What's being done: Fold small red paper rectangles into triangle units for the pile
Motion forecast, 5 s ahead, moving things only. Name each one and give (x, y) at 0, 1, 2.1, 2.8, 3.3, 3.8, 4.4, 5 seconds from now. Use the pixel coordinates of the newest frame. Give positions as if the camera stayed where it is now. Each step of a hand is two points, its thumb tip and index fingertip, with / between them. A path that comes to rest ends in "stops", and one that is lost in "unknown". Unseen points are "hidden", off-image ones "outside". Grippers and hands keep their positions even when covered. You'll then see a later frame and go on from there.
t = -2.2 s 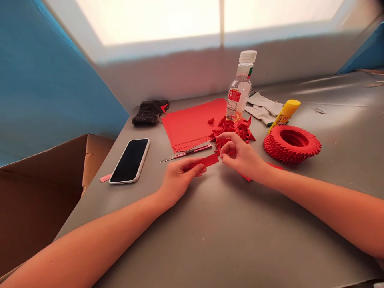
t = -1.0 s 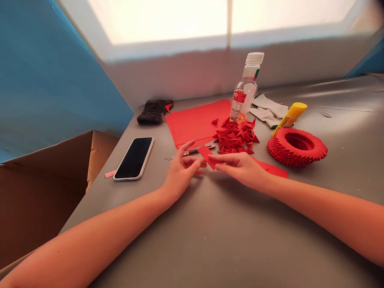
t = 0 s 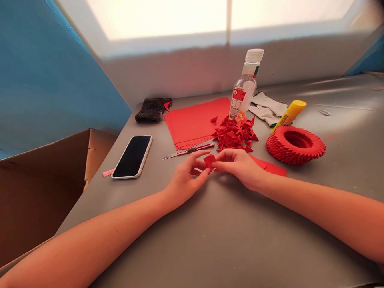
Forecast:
small red paper piece: (210, 162) (207, 164) (208, 170) stops
left hand: (211, 170)/(211, 153) (206, 161)/(201, 147) (208, 170)/(207, 168) (205, 173)/(210, 169) (208, 181)/(214, 173) (213, 189)/(215, 175) (213, 183)/(214, 172) (211, 171)/(208, 162)
right hand: (213, 165)/(214, 165) (215, 165)/(208, 167) (219, 169)/(213, 171) (223, 171)/(211, 174) (225, 167)/(211, 173) (224, 169)/(210, 174) (230, 174)/(222, 180) (215, 169)/(211, 168)

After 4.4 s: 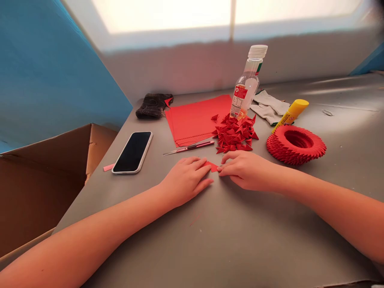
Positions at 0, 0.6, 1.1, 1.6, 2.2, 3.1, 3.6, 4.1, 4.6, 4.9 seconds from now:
left hand: (211, 180)/(212, 169) (210, 169)/(207, 159) (210, 164)/(205, 167) (208, 167)/(201, 169) (205, 178)/(210, 174) (208, 193)/(213, 174) (207, 196)/(213, 175) (210, 198)/(213, 175) stops
right hand: (229, 171)/(220, 178) (214, 167)/(210, 166) (214, 168)/(213, 165) (212, 167)/(210, 169) (213, 167)/(208, 167) (211, 168)/(211, 169) (212, 168)/(209, 167) (212, 168)/(213, 170) (211, 169)/(206, 167) (211, 169)/(210, 167)

